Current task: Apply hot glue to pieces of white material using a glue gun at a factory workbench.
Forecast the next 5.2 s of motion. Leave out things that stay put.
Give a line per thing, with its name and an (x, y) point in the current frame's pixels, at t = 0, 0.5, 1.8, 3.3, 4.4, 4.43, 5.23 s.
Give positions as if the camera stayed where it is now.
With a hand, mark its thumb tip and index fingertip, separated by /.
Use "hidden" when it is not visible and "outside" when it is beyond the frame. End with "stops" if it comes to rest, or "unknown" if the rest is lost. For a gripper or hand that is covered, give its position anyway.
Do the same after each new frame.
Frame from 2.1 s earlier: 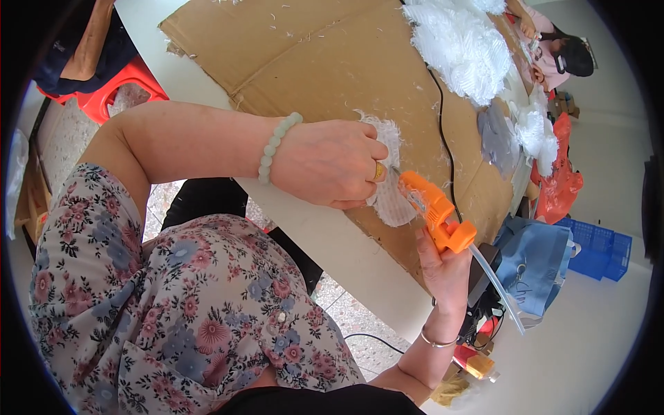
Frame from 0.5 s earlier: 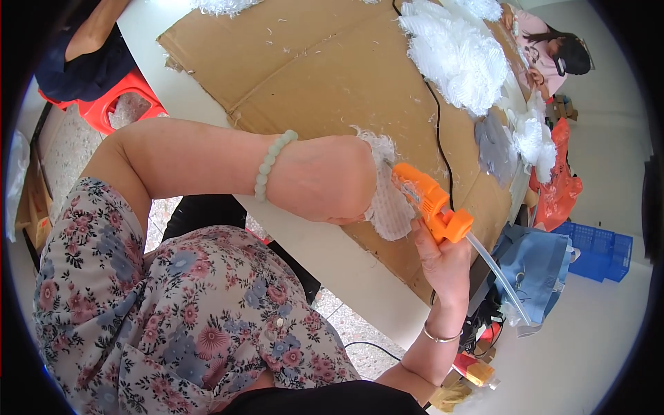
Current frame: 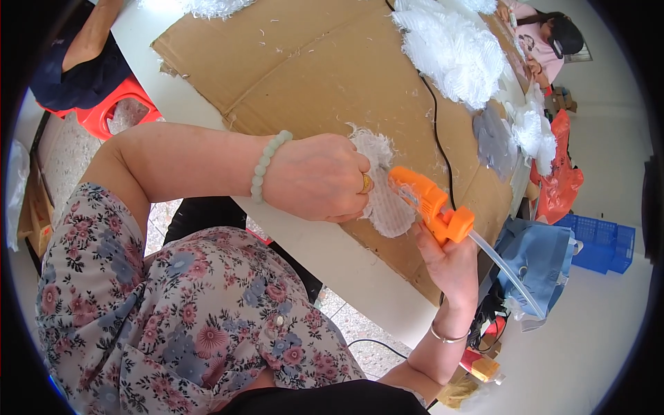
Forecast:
orange hot glue gun: (433, 202) (438, 202) (422, 214) (441, 238) (435, 237) (431, 238) (446, 249)
left hand: (343, 209)/(348, 196) (344, 207)/(348, 194) (345, 202)/(353, 184) (356, 189)/(347, 179) stops
right hand: (418, 228)/(429, 220) (423, 230)/(432, 221) (401, 237)/(411, 233) (416, 252)/(422, 248) (413, 253)/(423, 247) (412, 255)/(422, 249) (420, 263)/(429, 257)

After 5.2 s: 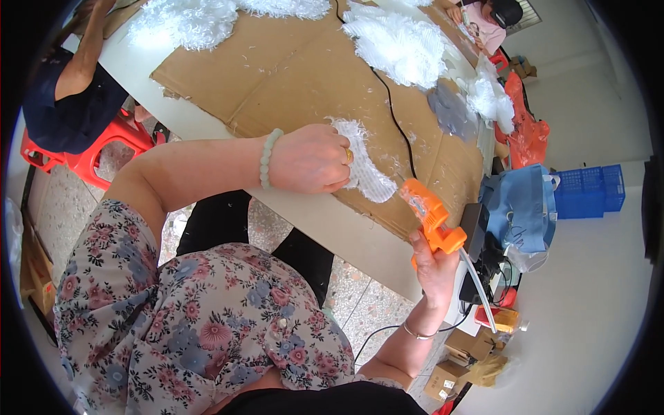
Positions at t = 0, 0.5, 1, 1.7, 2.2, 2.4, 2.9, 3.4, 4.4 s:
orange hot glue gun: (433, 214) (406, 172) (396, 154) (400, 149) (397, 149) (390, 151) (391, 157) (405, 139) (406, 147)
right hand: (413, 232)/(420, 227) (396, 196)/(401, 190) (387, 175)/(393, 171) (388, 166)/(392, 166) (386, 169)/(389, 168) (383, 170)/(387, 168) (386, 179)/(391, 174) (398, 151)/(397, 159) (399, 170)/(400, 166)

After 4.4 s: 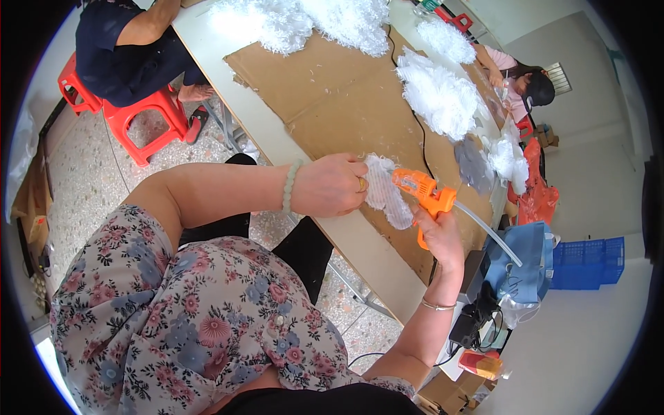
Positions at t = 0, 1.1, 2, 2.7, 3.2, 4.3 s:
orange hot glue gun: (426, 190) (434, 198) (408, 193) (407, 206) (432, 228) (427, 226)
left hand: (350, 202)/(356, 195) (346, 199)/(356, 192) (352, 167)/(355, 161) (352, 165)/(353, 162) (351, 165)/(354, 160) (352, 165)/(349, 164)
right hand: (415, 210)/(416, 206) (418, 218)/(422, 209) (397, 210)/(400, 208) (397, 226)/(401, 221) (416, 245)/(419, 237) (414, 245)/(419, 240)

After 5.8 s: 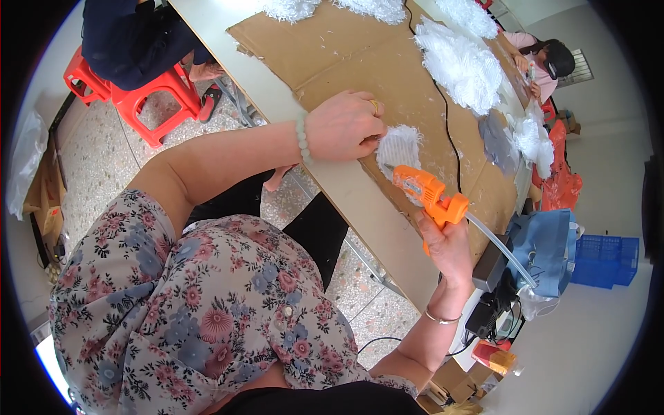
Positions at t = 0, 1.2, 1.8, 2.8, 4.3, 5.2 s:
orange hot glue gun: (432, 194) (433, 190) (429, 166) (430, 220) (439, 206) (428, 205)
left hand: (371, 140)/(371, 138) (369, 140)/(369, 139) (368, 142)/(373, 137) (377, 165)/(382, 158) (369, 158)/(377, 154) (377, 143)/(394, 141)
right hand: (419, 215)/(424, 208) (417, 210)/(422, 204) (416, 185)/(422, 181) (416, 240)/(422, 237) (422, 225)/(425, 220) (411, 223)/(416, 221)

